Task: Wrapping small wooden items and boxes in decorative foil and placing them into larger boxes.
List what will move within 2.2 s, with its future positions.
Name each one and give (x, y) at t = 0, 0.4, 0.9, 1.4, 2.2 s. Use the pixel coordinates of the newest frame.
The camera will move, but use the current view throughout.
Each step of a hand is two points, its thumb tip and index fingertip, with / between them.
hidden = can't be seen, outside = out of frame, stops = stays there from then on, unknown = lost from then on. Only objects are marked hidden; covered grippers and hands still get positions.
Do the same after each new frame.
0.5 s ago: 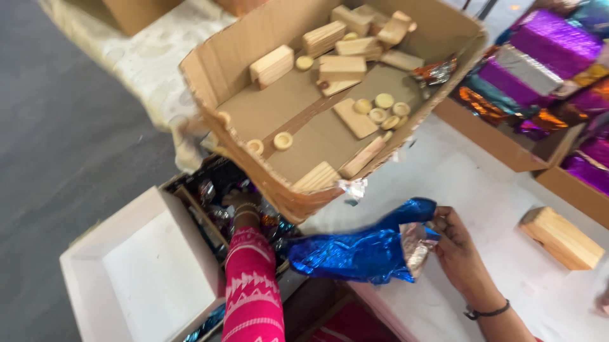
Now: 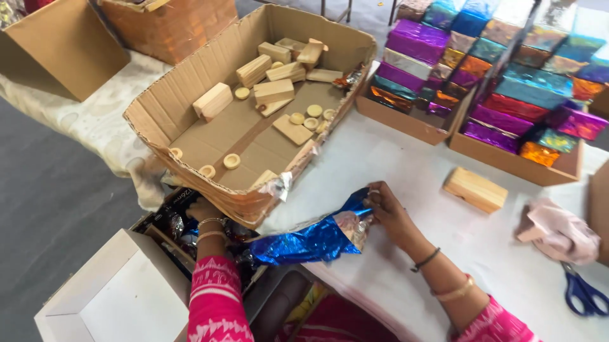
blue foil sheet: (312, 237) (342, 222) (413, 232) (429, 212) (436, 233)
left hand: (219, 200)/(205, 197) (226, 224)/(220, 230) (423, 200)/(432, 163) (433, 179)/(443, 155) (438, 173)/(444, 171)
right hand: (367, 201)/(365, 192) (390, 192)/(387, 181) (458, 192)/(457, 180) (497, 204)/(514, 185) (502, 201)/(530, 182)

